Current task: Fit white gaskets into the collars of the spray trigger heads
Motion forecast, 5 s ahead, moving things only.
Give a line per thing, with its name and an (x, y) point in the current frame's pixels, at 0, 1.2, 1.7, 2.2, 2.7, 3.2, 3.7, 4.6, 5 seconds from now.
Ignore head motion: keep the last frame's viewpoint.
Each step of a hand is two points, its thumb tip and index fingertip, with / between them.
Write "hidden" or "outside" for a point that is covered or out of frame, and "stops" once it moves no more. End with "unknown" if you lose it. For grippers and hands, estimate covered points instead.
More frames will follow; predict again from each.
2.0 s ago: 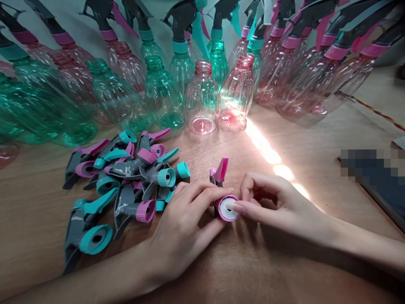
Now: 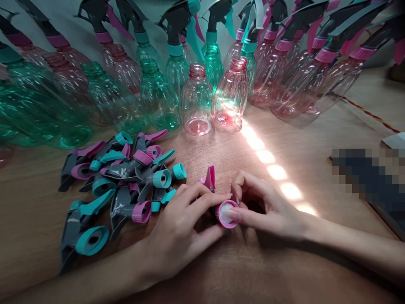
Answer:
white ring gasket: (227, 214) hidden hidden hidden (230, 212) (223, 191) hidden hidden hidden
pink and grey spray trigger head: (218, 201) (210, 206) (213, 209) (212, 209) (220, 204) (217, 178) (190, 167) hidden hidden
left hand: (221, 216)/(230, 202) (217, 215)/(226, 201) (223, 218)/(230, 203) (222, 219)/(231, 200) (221, 224)/(216, 205) (189, 258)/(180, 239) (78, 279)/(72, 267) (64, 246)/(76, 204) unknown
right hand: (228, 222)/(240, 205) (234, 220)/(226, 209) (243, 216)/(233, 212) (241, 223)/(226, 216) (233, 255)/(226, 215) (220, 216)/(213, 205) (185, 184)/(181, 171) (157, 234)/(152, 170) (140, 229)/(141, 163)

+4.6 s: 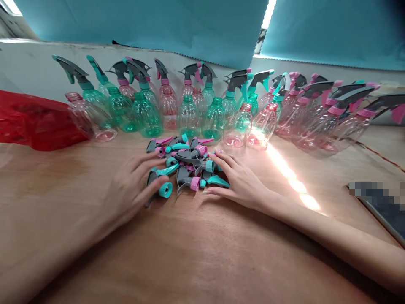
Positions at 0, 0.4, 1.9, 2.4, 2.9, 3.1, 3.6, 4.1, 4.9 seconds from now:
pink and grey spray trigger head: hidden hidden (224, 151) (224, 151) (224, 151) (224, 151) (224, 151) (231, 152) (212, 158)
teal and grey spray trigger head: (158, 182) (158, 182) hidden hidden hidden (262, 241) (273, 209) (269, 202) (280, 206)
right hand: (207, 193)/(209, 153) (201, 184)/(204, 148) (269, 194)/(265, 161) (284, 207)/(274, 180) (274, 208)/(263, 183) (275, 206)/(264, 183) (286, 206)/(275, 180) (279, 207)/(272, 194) (303, 219)/(284, 198)

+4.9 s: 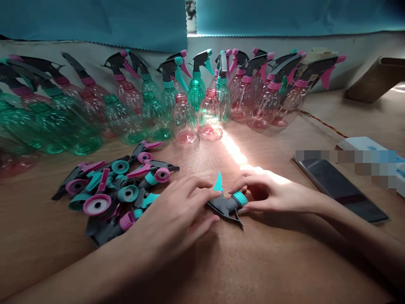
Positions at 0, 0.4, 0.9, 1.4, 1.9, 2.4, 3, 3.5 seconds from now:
teal and grey spray trigger head: (227, 205) (218, 198) (211, 200) (214, 203) (215, 202) (216, 203) stops
left hand: (212, 213)/(224, 197) (224, 212)/(226, 197) (213, 210)/(224, 198) (222, 215)/(226, 205) (222, 215)/(228, 206) (224, 217)/(227, 208) (224, 219)/(226, 212) (224, 220)/(228, 207)
right hand: (244, 216)/(229, 197) (232, 212)/(227, 192) (233, 211)/(221, 196) (229, 210)/(224, 197) (230, 214)/(228, 191) (230, 211)/(225, 191) (236, 214)/(226, 200) (235, 213)/(226, 200)

